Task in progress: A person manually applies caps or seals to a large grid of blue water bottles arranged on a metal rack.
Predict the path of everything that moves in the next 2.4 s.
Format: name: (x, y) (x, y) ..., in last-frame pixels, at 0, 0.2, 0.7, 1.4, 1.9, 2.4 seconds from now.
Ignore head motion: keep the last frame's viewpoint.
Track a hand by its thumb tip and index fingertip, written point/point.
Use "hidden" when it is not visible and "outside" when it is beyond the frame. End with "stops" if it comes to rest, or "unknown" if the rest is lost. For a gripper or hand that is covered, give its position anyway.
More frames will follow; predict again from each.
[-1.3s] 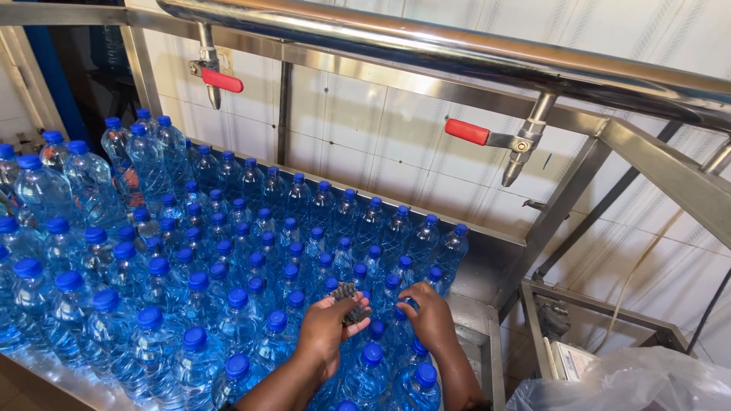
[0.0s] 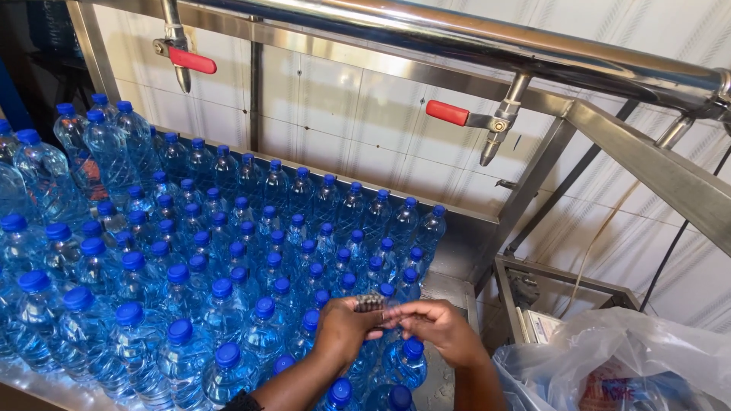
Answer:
bunch of clear printed cap seals: (369, 304) (363, 298) (342, 288) (315, 285) (312, 284) (284, 272)
single clear plastic cap seal: (392, 316) (425, 303) (404, 318) stops
left hand: (387, 310)/(390, 307) (383, 307)/(380, 298) (360, 289)/(360, 289) (332, 284)/(334, 283) (329, 283)/(331, 281) (293, 266)/(299, 264)
right hand: (404, 321)/(389, 312) (436, 300)/(423, 291) (407, 312)/(397, 311) (403, 332)/(398, 314) (404, 330)/(408, 298) (395, 277)/(399, 252)

